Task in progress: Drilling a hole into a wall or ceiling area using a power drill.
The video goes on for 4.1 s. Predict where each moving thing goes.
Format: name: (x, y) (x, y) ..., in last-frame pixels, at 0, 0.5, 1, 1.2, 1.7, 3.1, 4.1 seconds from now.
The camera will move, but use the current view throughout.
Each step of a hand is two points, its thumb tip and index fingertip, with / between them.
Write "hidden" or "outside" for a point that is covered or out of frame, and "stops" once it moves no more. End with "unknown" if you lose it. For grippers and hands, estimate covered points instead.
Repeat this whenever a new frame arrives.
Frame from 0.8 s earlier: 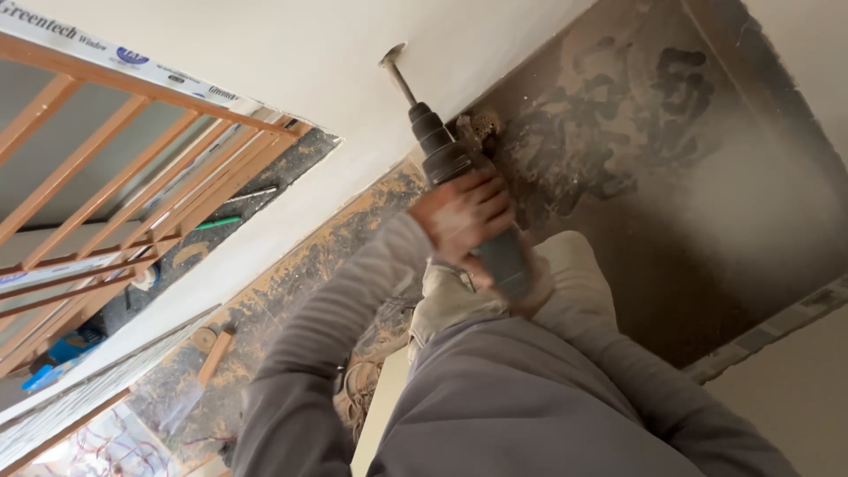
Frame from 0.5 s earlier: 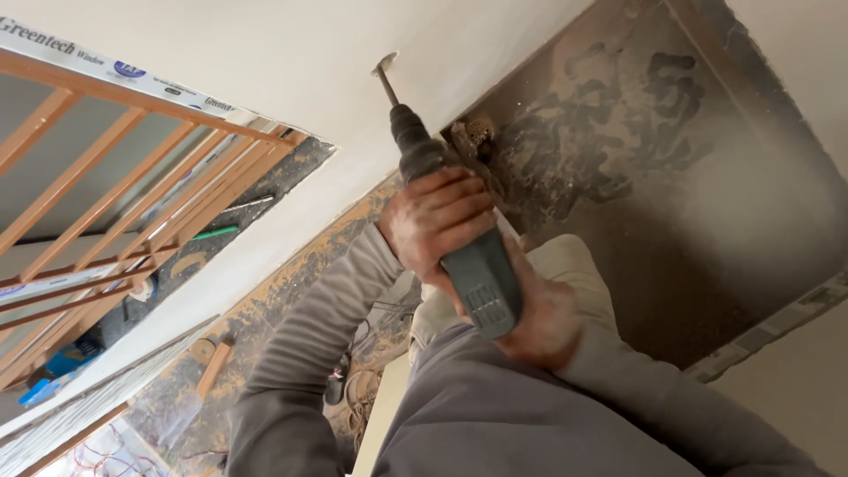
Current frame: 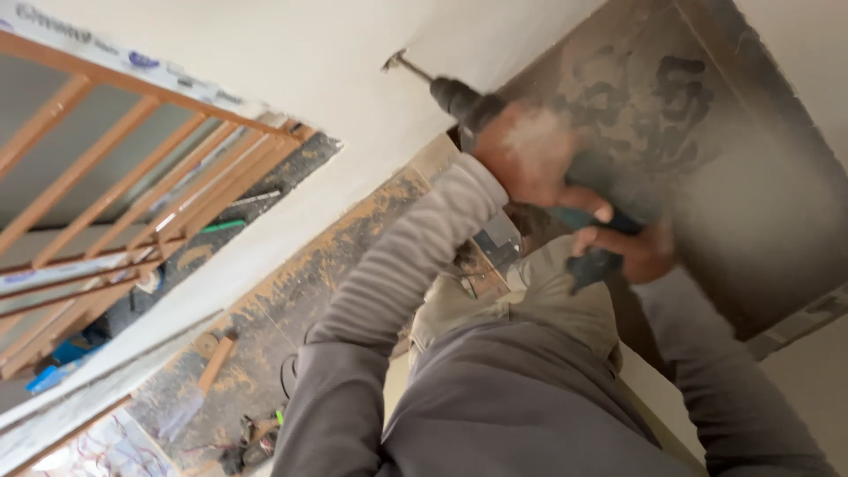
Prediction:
dark green and black power drill: (543, 156) (452, 198) (538, 156) (472, 200) (526, 161) (435, 203) (459, 200)
left hand: (595, 224)/(574, 139) (472, 298)/(496, 204) (585, 224)/(572, 140) (495, 276)/(510, 199) (479, 157)/(497, 136) (415, 195)/(456, 176) (449, 180)/(441, 170)
right hand: (585, 232)/(586, 217) (480, 290)/(511, 224) (559, 241)/(583, 193) (477, 275)/(511, 235) (554, 251)/(561, 202) (463, 297)/(472, 230) (472, 274)/(490, 214)

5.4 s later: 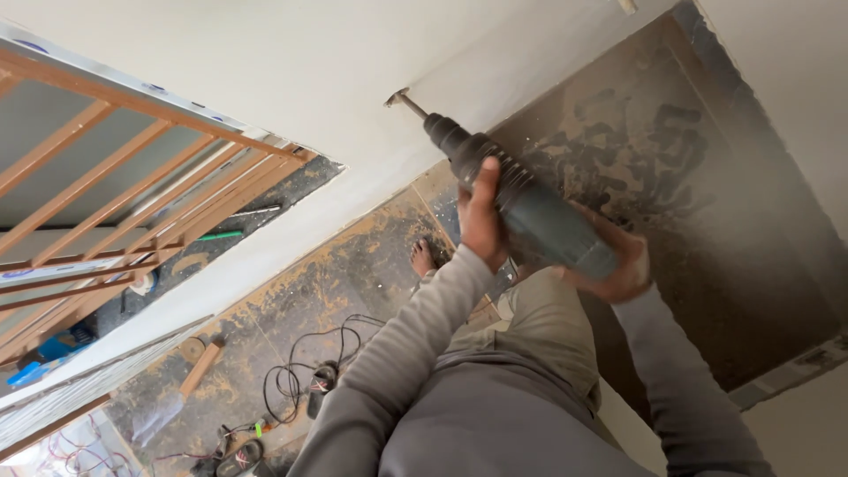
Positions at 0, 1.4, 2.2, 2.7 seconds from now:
dark green and black power drill: (517, 196) (480, 214) (487, 225) (418, 284)
left hand: (490, 164)/(493, 158) (453, 177)/(475, 171) (479, 208)/(452, 196) (394, 313)/(365, 267)
right hand: (548, 267)/(567, 207) (505, 291)/(536, 229) (509, 296)/(521, 263) (484, 287)/(470, 266)

